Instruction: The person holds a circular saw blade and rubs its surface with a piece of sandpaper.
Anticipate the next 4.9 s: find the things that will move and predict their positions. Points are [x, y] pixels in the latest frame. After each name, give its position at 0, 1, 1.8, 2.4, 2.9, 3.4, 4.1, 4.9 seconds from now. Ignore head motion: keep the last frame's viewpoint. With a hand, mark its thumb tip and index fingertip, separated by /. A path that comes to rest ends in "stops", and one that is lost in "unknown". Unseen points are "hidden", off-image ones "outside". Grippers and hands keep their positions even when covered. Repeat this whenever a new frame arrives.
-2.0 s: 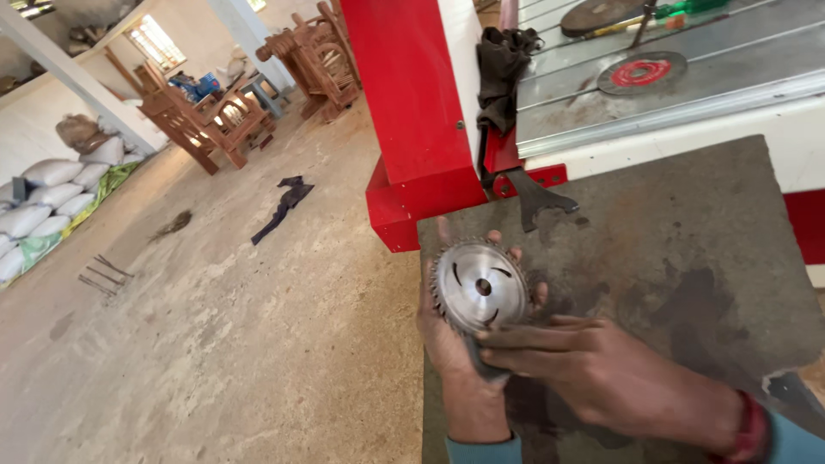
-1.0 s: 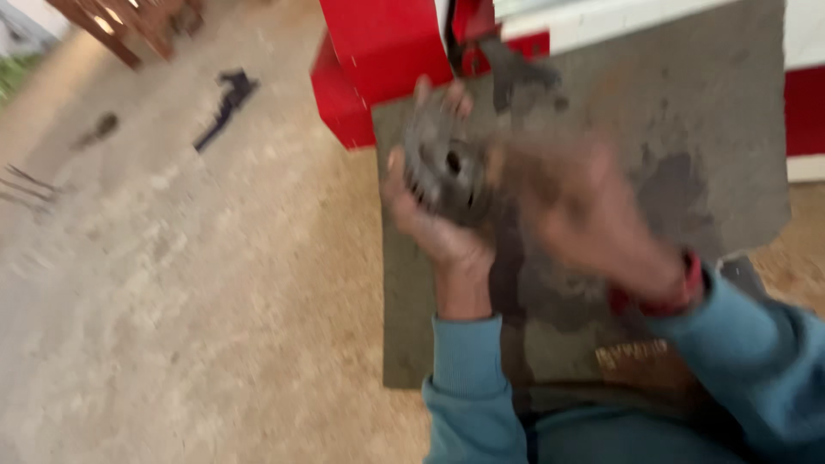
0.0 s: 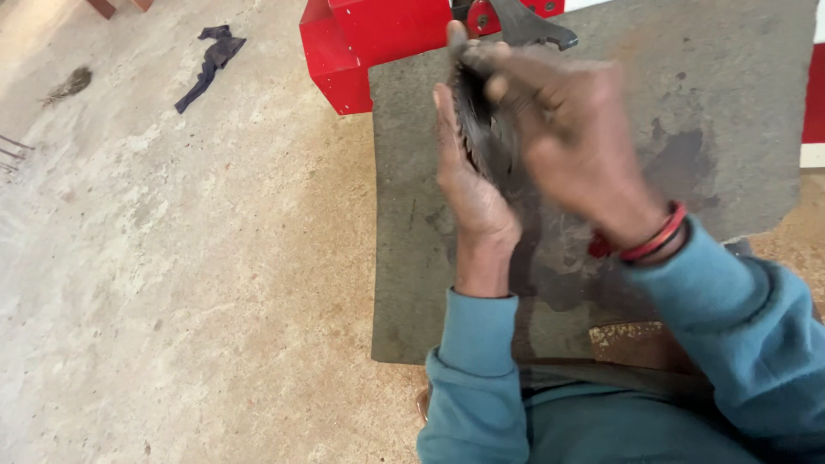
silver toothed circular saw blade: [485, 126] [453, 108] [461, 114] [502, 102] [496, 128] [485, 133] [450, 134] [453, 122]
dark gray piece of sandpaper: [480, 64] [407, 176] [520, 41] [522, 13] [492, 50] [471, 89] [427, 205] [414, 181]
left hand: [426, 114]/[447, 62] [391, 88]/[413, 19] [389, 113]/[407, 44] [406, 105]/[484, 65] [415, 102]/[474, 56] [421, 101]/[454, 46] [388, 113]/[407, 51] [392, 103]/[418, 43]
right hand: [506, 82]/[482, 60] [486, 132]/[454, 121] [546, 38]/[531, 22] [549, 4]/outside [506, 45]/[504, 21] [483, 106]/[467, 73] [473, 225]/[444, 205] [471, 202]/[428, 179]

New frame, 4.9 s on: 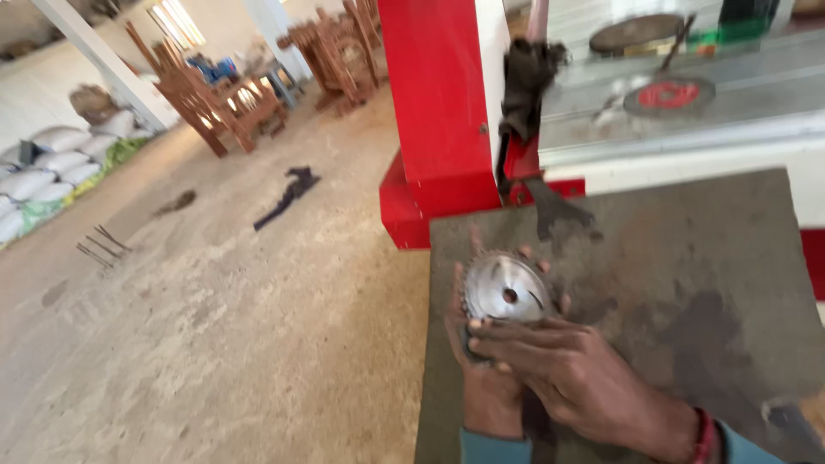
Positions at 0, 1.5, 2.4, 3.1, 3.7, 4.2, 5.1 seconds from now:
dark gray piece of sandpaper: [472, 344] [518, 292] [528, 308] [484, 319] [516, 355] [522, 353] [506, 337]
left hand: [456, 273]/[481, 229] [458, 269]/[483, 231] [466, 274]/[488, 239] [458, 271]/[478, 231] [448, 277]/[466, 241] [451, 275]/[466, 236] [465, 275]/[487, 235]
right hand: [524, 370]/[485, 345] [579, 319]/[533, 295] [573, 328]/[525, 313] [550, 346]/[502, 327] [596, 369]/[534, 356] [610, 365]/[544, 355] [581, 373]/[520, 349]

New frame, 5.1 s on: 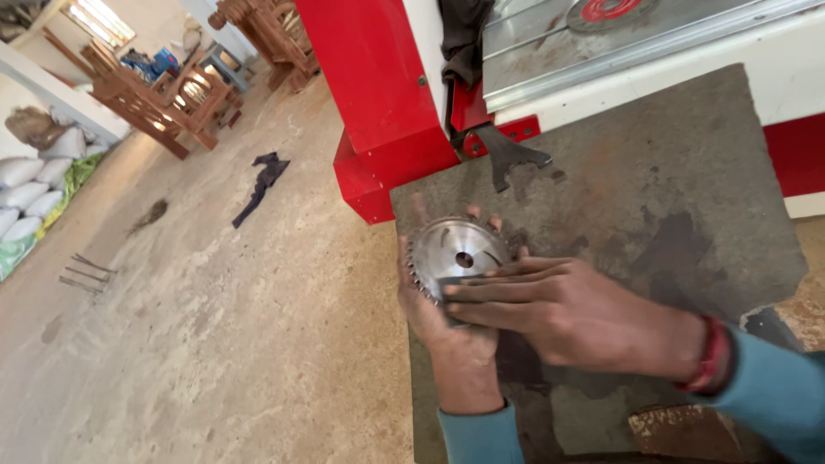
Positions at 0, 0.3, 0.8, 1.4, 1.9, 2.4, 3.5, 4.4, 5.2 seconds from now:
silver toothed circular saw blade: [463, 262] [494, 260] [486, 250] [493, 247] [510, 240] [478, 258] [484, 261] [481, 252] [478, 247]
dark gray piece of sandpaper: [454, 300] [462, 243] [454, 218] [535, 186] [524, 171] [517, 208] [520, 218] [497, 206] [477, 264]
left hand: [402, 246]/[421, 198] [436, 227]/[459, 180] [423, 226]/[447, 179] [422, 246]/[441, 188] [425, 245]/[463, 189] [409, 246]/[448, 191] [416, 241]/[461, 192] [443, 234]/[462, 189] [423, 225]/[448, 172]
right hand: [532, 320]/[468, 310] [532, 251]/[485, 247] [535, 226]/[479, 221] [568, 187]/[563, 159] [550, 163]/[540, 143] [530, 204]/[519, 186] [520, 234]/[513, 206] [495, 237]/[478, 215] [491, 280]/[453, 258]

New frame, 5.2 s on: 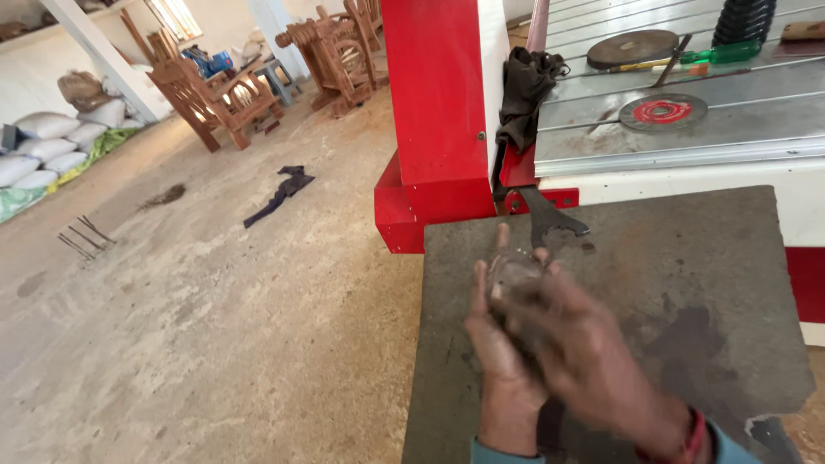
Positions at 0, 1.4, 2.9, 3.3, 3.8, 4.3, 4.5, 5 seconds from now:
silver toothed circular saw blade: [525, 296] [535, 309] [515, 310] [516, 309] [514, 310] [506, 312] [512, 303] [518, 303]
dark gray piece of sandpaper: [522, 312] [545, 300] [516, 337] [509, 325] [513, 330] [509, 348] [551, 311] [546, 279]
left hand: [477, 264]/[509, 222] [492, 271]/[528, 234] [465, 276]/[500, 236] [468, 277]/[506, 239] [467, 278]/[508, 241] [459, 278]/[498, 241] [463, 266]/[502, 233] [467, 268]/[506, 235]
right hand: [532, 331]/[501, 300] [568, 320]/[524, 301] [532, 355]/[491, 327] [514, 351]/[480, 316] [523, 353]/[490, 319] [540, 375]/[492, 345] [576, 333]/[528, 317] [554, 308]/[530, 278]

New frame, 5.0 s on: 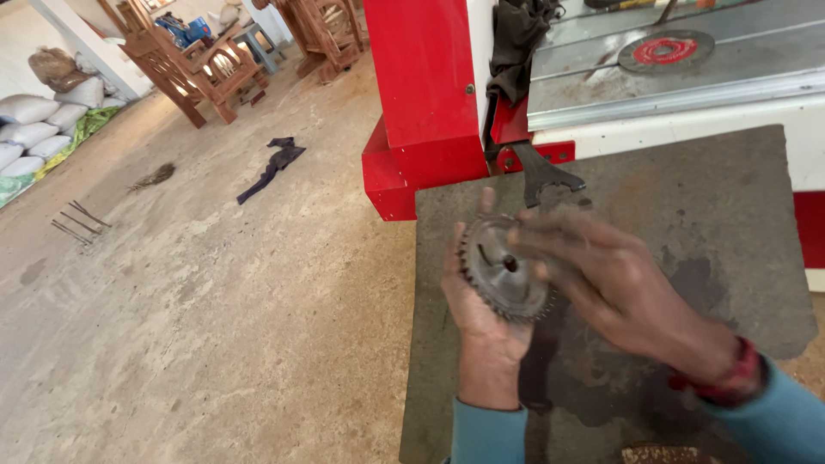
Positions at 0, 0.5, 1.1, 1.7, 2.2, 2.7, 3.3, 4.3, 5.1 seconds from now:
silver toothed circular saw blade: [508, 266] [520, 267] [501, 261] [510, 260] [501, 258] [496, 259] [533, 266] [533, 277] [510, 276]
dark gray piece of sandpaper: [531, 238] [518, 226] [484, 291] [500, 294] [505, 278] [554, 236] [537, 194] [511, 253] [522, 313]
left hand: [453, 234]/[491, 196] [466, 236]/[502, 201] [453, 237]/[488, 187] [460, 233]/[494, 186] [448, 232]/[484, 190] [433, 249]/[459, 199] [468, 251]/[522, 222] [471, 240]/[514, 201] [454, 247]/[496, 208]
right hand: [541, 268]/[515, 239] [529, 244]/[510, 220] [502, 321]/[471, 290] [508, 314]/[487, 303] [517, 293]/[491, 283] [581, 237]/[556, 223] [550, 192]/[537, 173] [542, 278]/[513, 248] [548, 331]/[500, 317]

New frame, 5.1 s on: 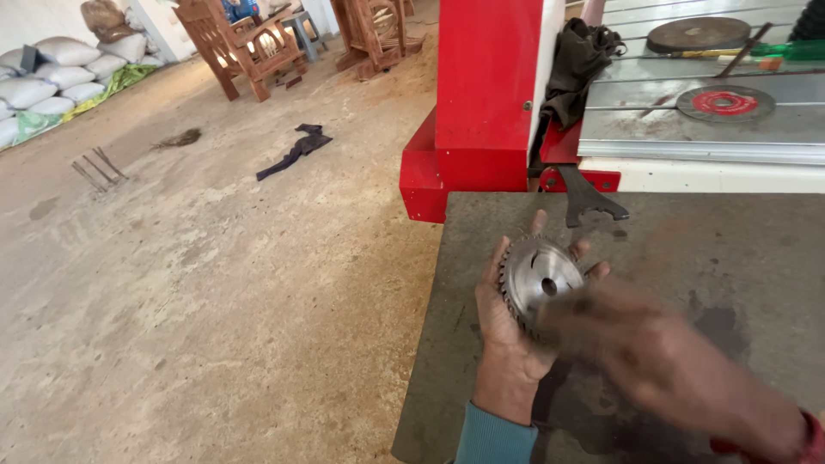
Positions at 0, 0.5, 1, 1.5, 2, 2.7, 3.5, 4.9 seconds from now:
silver toothed circular saw blade: [547, 286] [551, 287] [553, 283] [555, 283] [553, 286] [548, 283] [546, 274] [527, 282]
dark gray piece of sandpaper: [561, 321] [593, 257] [571, 238] [556, 250] [549, 264] [591, 323] [521, 307] [510, 307]
left hand: [498, 246]/[545, 218] [503, 242]/[550, 216] [507, 236]/[554, 207] [514, 240]/[559, 216] [516, 233]/[563, 204] [503, 235]/[543, 206] [502, 240]/[544, 203] [484, 241]/[523, 208]
right hand: [583, 344]/[538, 320] [598, 291]/[569, 255] [585, 281]/[565, 246] [572, 282]/[545, 257] [555, 308]/[529, 265] [599, 345]/[566, 334] [539, 348]/[516, 318] [520, 342]/[502, 310]

